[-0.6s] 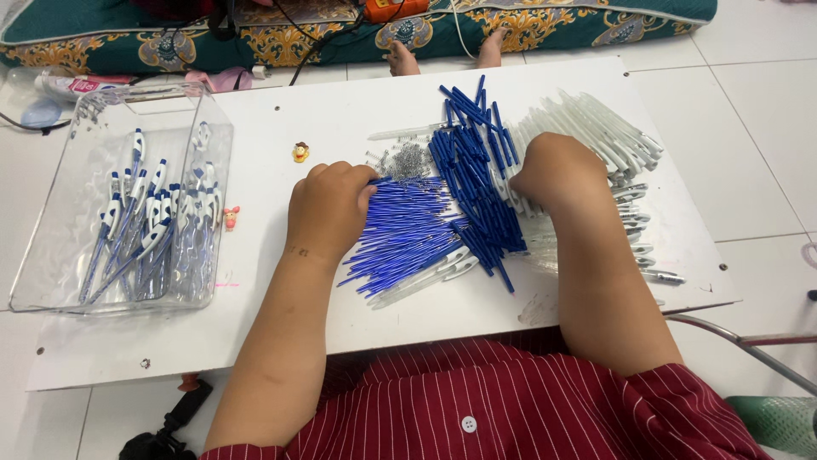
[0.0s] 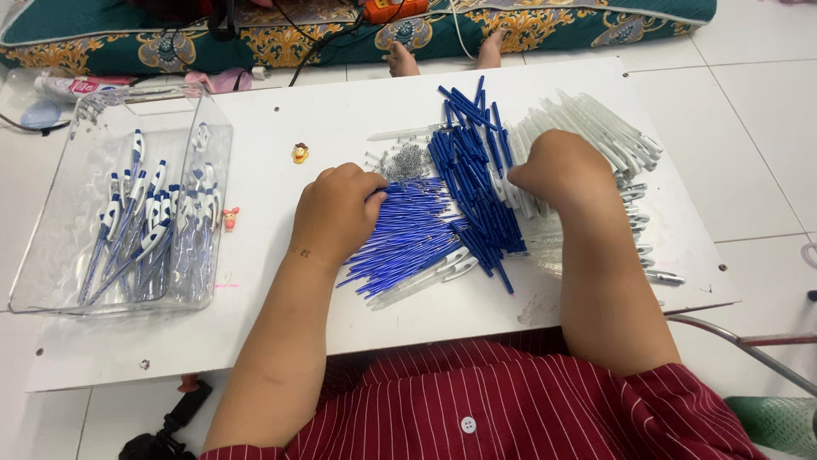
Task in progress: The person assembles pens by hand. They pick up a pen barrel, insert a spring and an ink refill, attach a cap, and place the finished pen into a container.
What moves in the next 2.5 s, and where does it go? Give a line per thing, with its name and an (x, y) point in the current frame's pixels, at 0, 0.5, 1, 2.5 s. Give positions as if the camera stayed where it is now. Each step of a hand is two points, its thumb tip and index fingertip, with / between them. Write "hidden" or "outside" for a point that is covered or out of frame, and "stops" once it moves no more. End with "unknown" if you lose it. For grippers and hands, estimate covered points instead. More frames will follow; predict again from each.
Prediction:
clear pen barrel with white clip: (513, 189) (435, 202) (360, 137) (389, 159)
left hand: (379, 193)/(383, 184) (410, 198)/(412, 159) (340, 151)/(344, 155) (373, 167)/(382, 170)
right hand: (514, 174)/(536, 175) (440, 201)/(438, 201) (452, 154)/(444, 145) (438, 146)/(422, 123)

